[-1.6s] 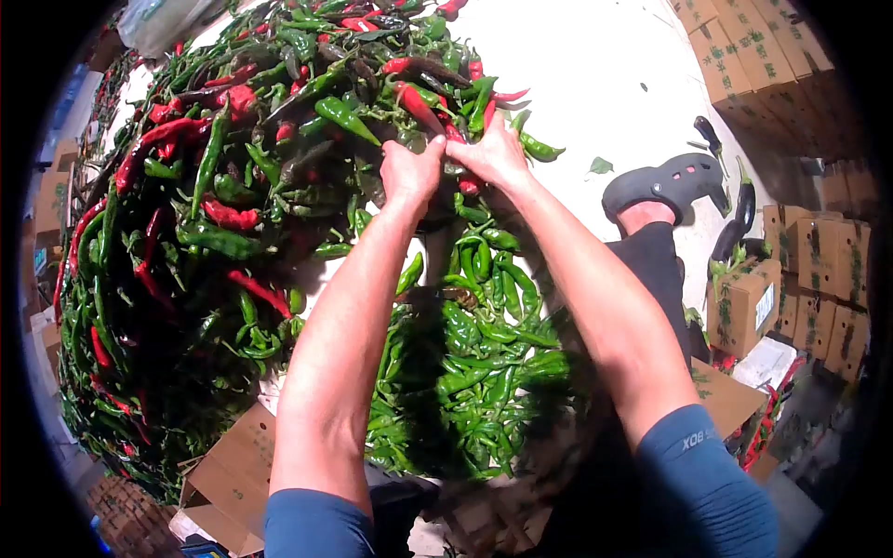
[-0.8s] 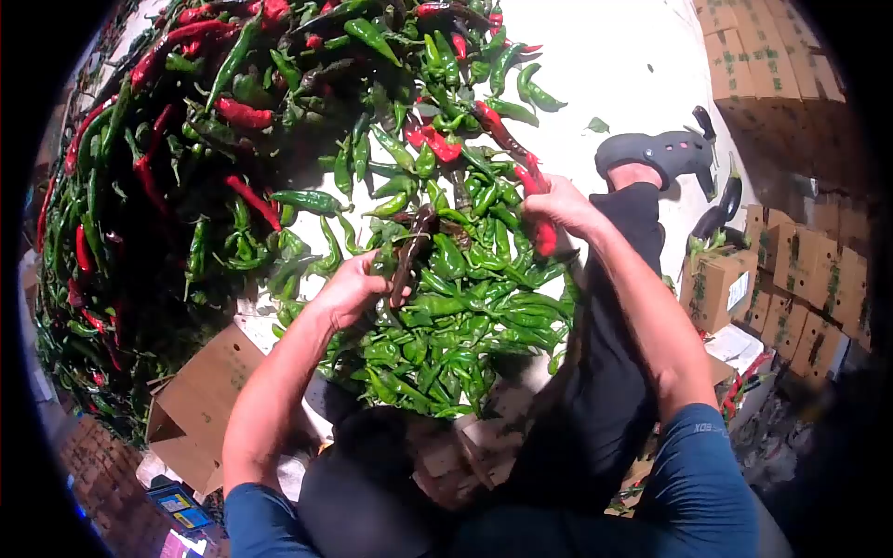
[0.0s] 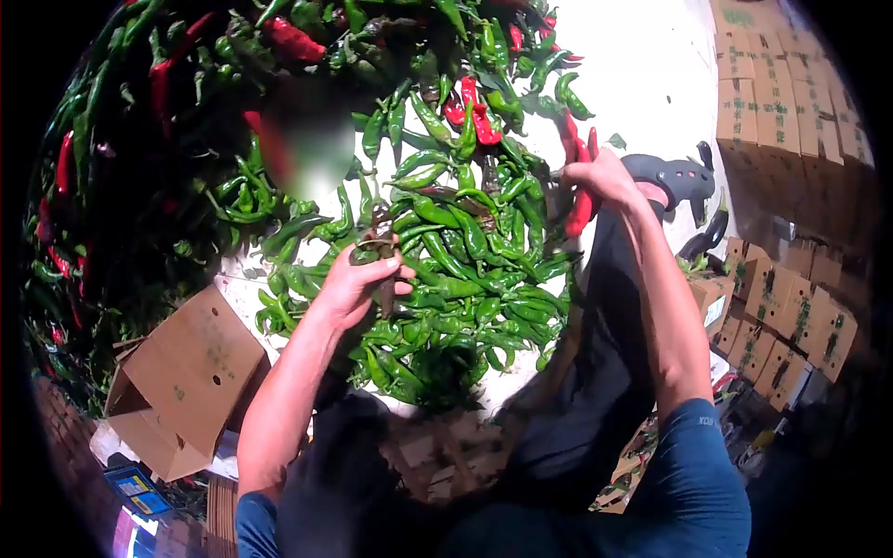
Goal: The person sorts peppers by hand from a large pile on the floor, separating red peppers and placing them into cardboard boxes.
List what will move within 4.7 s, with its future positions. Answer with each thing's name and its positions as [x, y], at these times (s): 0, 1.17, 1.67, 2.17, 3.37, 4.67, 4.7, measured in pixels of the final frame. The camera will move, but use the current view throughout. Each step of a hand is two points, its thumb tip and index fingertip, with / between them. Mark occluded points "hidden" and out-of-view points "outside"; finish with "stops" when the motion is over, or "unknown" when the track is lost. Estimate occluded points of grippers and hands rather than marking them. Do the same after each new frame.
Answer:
bunch of red peppers: [579, 174] [557, 225] [569, 197] [255, 299] [166, 453] hidden hidden
dark brown pepper: [384, 262] [355, 284] [360, 271] [279, 313] hidden hidden hidden
small wrinkled red pepper: [484, 126] [484, 126] [484, 126] [484, 126] [484, 126] [509, 180] [518, 183]
thin curved red pepper: [467, 95] [467, 95] [467, 95] [467, 95] [467, 95] [490, 145] [490, 139]
left hand: [396, 260]/[398, 238] [364, 312]/[350, 251] [378, 303]/[351, 232] [303, 335]/[233, 264] [376, 322]/[369, 278] [454, 139]/[462, 128] [457, 137]/[464, 126]
right hand: [565, 171]/[569, 173] [538, 223]/[546, 219] [551, 192]/[570, 186] [315, 242]/[258, 270] [457, 216]/[486, 204] [512, 201]/[518, 177] [519, 201]/[523, 179]

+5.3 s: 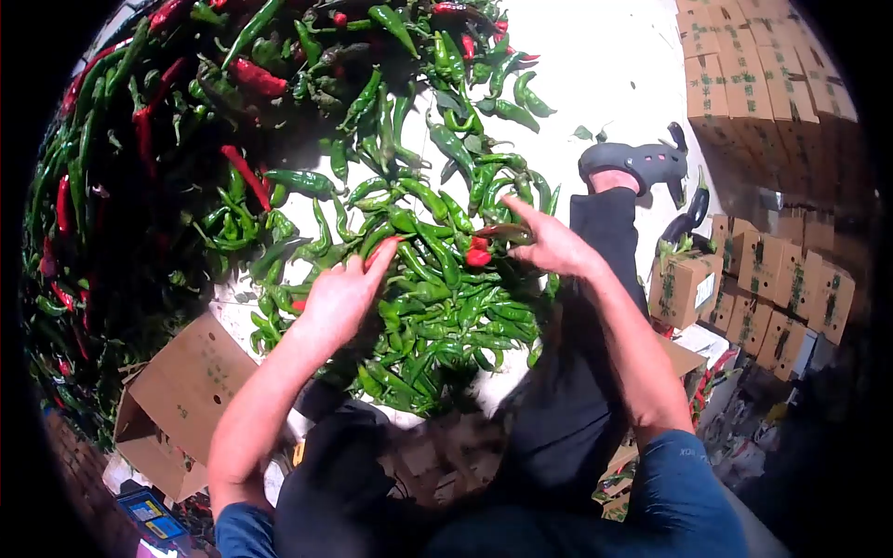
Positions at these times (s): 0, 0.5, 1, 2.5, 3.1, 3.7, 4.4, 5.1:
small wrinkled red pepper: [479, 252] [454, 209] [454, 209] hidden hidden hidden hidden hidden
thin curved red pepper: [377, 254] [285, 290] [358, 312] [284, 339] [98, 485] hidden hidden hidden
handful of dark green peppers: hidden [483, 131] [500, 253] [713, 316] hidden hidden hidden hidden
long glossy red pepper: [247, 176] [247, 176] [247, 176] [247, 176] [247, 176] [247, 176] [242, 155] [254, 167]
left hand: [356, 292]/[386, 240] [299, 284]/[292, 268] [384, 322]/[383, 307] [314, 345]/[305, 314] [157, 500]/[124, 460] [147, 538]/[132, 529] [227, 285]/[211, 273] [210, 230]/[192, 248]
right hand: [517, 249]/[507, 200] [503, 146]/[511, 134] [492, 252]/[489, 238] [701, 322]/[707, 311] [402, 193]/[416, 191] [123, 452]/[116, 423] [241, 165]/[261, 163] [248, 181]/[252, 180]

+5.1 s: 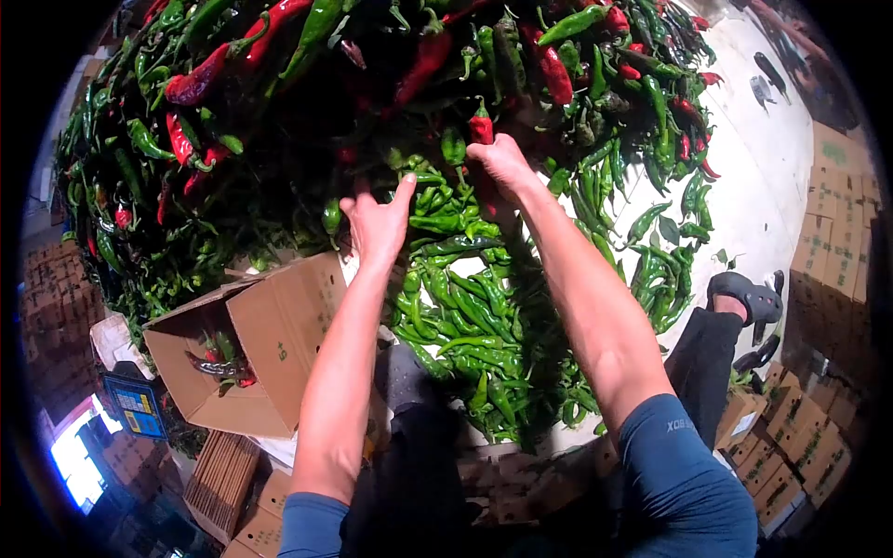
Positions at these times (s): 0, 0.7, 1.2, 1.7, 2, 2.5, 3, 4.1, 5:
long glossy red pepper: [483, 146] [559, 295] [617, 351] [569, 384] [564, 369] [479, 330] [428, 337] [389, 347] [384, 337]
orange-red pepper: hidden [490, 252] [576, 333] [524, 348] [480, 352] [454, 357] [429, 362] [400, 378] [397, 375]
slim pointed red pepper: hidden [555, 215] [555, 215] [555, 215] [555, 215] [555, 215] [561, 205] [457, 230] [481, 264]
left hand: [413, 180]/[366, 183] [469, 327]/[461, 291] [413, 331]/[415, 305] [537, 343]/[544, 331] [498, 338]/[515, 320] [498, 346]/[495, 312] [424, 299]/[427, 289] [384, 323]/[390, 315] [374, 316]/[392, 301]
right hand: [467, 155]/[469, 156] [536, 289]/[525, 267] [592, 354]/[598, 344] [552, 368]/[537, 353] [557, 344]/[530, 344] [476, 368]/[485, 325] [547, 220]/[563, 222] [439, 255]/[453, 256] [479, 300]/[459, 271]

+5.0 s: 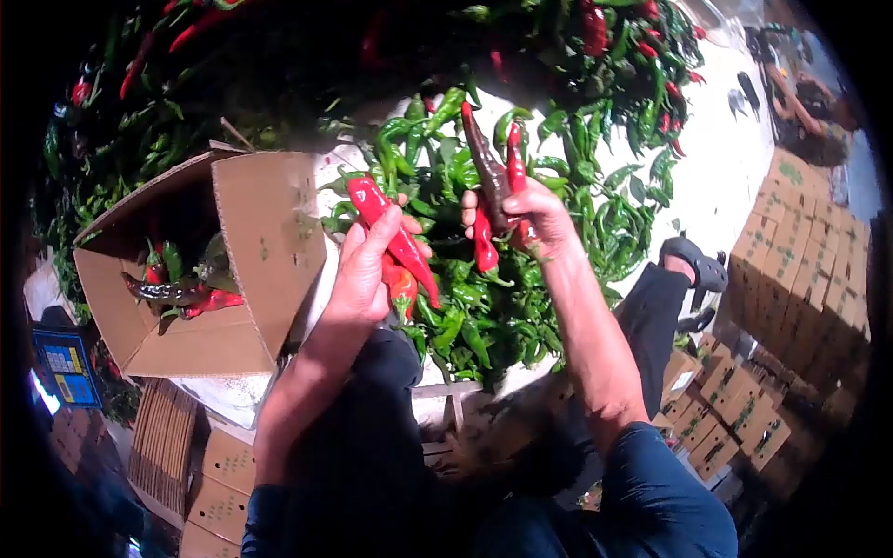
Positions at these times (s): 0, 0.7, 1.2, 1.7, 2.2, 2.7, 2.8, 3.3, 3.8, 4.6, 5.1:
long glossy red pepper: [393, 237] [418, 308] [253, 475] [156, 440] [130, 427] [94, 414] [91, 414] [587, 403] [681, 480] hidden hidden
orange-red pepper: [399, 286] [420, 374] [304, 514] [201, 478] [163, 458] [164, 461] [154, 387] hidden hidden hidden hidden
slim pointed red pepper: [516, 167] [567, 254] [534, 339] [77, 404] [87, 358] [191, 499] [218, 522] [643, 467] hidden hidden hidden
dark maroon pepper: [486, 167] [464, 266] [254, 398] [151, 404] [116, 403] hidden hidden hidden hidden hidden hidden
left hand: [388, 210]/[400, 200] [435, 315]/[462, 252] [201, 452]/[223, 400] [102, 410]/[121, 388] [84, 414]/[99, 382] [88, 437]/[92, 383] [97, 355]/[99, 334] [188, 408]/[178, 349] [405, 313]/[409, 256] [529, 325]/[511, 297] [552, 132]/[520, 112]
right hand: [512, 201]/[482, 175] [514, 275]/[488, 261] [566, 262]/[483, 341] [110, 457]/[129, 389] [104, 398]/[115, 346] [158, 463]/[175, 463] [169, 475]/[197, 478] [653, 436]/[633, 411] [709, 477]/[702, 473] [710, 433]/[712, 427] [621, 149]/[642, 124]

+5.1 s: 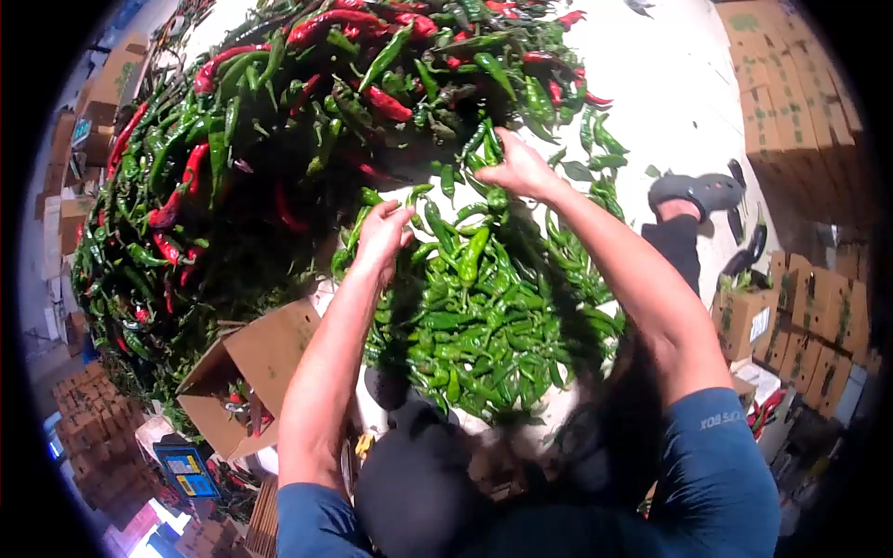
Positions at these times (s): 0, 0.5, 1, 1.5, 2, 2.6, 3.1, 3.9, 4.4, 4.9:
plump red pepper: hidden hidden [434, 234] [415, 278] [385, 278] [425, 188] [399, 183] [446, 213] [400, 220] [355, 236]
bunch of red and dark peppers: hidden hidden [466, 189] [473, 233] [473, 233] [476, 208] [520, 194] [517, 170] [480, 159] [535, 208]
left hand: [410, 207]/[396, 201] [430, 143]/[431, 142] [443, 247]/[437, 225] [397, 300]/[395, 272] [371, 292]/[365, 280] [411, 193]/[411, 182] [394, 192]/[390, 174] [445, 229]/[426, 226] [406, 223]/[409, 216] [372, 271]/[358, 218]
right hand: [477, 172]/[497, 127] [432, 111]/[437, 114] [470, 234]/[466, 217] [512, 266]/[509, 247] [532, 257]/[539, 236] [459, 194]/[459, 195] [514, 166]/[510, 176] [507, 153]/[509, 154] [461, 138]/[468, 142] [514, 177]/[488, 170]

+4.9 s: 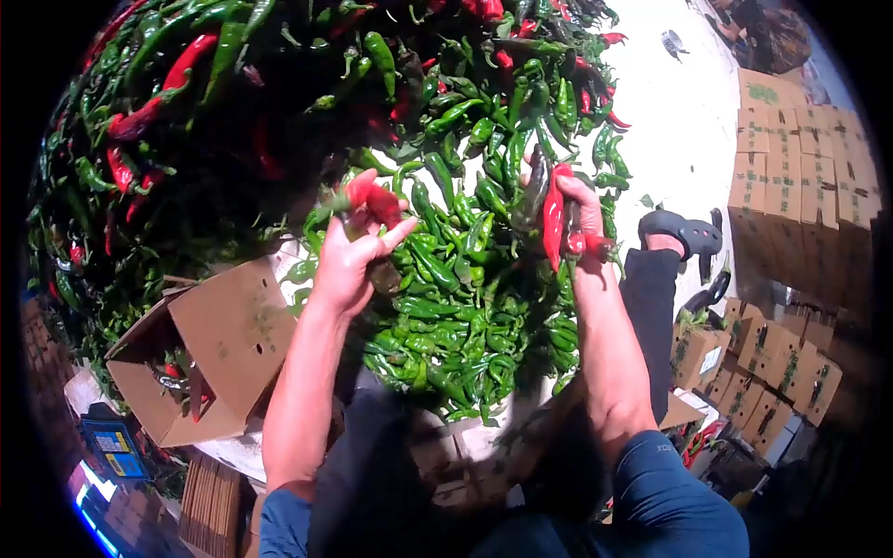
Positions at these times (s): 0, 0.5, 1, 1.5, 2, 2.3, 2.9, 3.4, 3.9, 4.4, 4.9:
plump red pepper: [368, 195] [95, 445] [103, 439] [644, 387] [653, 371] [655, 371] [577, 196] [504, 204] [469, 93] [512, 140] [608, 202]
bunch of red and dark peppers: [558, 212] [159, 387] [200, 367] [200, 367] hidden hidden hidden hidden hidden hidden hidden
thick red pepper: hidden hidden hidden hidden hidden hidden [422, 109] [447, 115] [435, 146] [463, 156] [431, 106]
curved tapered red pepper: hidden hidden hidden hidden hidden [505, 117] [505, 117] [505, 117] [505, 117] [484, 169] hidden
left hand: [384, 244]/[372, 175] [108, 431]/[63, 430] [116, 451]/[113, 436] [370, 298]/[369, 289] [401, 100]/[398, 105] [408, 88]/[413, 90] [435, 134]/[434, 128] [481, 125]/[471, 128] [465, 164]/[453, 165] [466, 177]/[456, 169] [415, 133]/[418, 117]
right hand: [564, 177]/[530, 161] [86, 446]/[90, 424] [135, 423]/[121, 362] [644, 356]/[642, 339] [648, 352]/[650, 353] [653, 351]/[653, 348] [578, 206]/[568, 187] [513, 208]/[517, 199] [480, 104]/[483, 97] [510, 162]/[510, 146] [596, 190]/[601, 189]

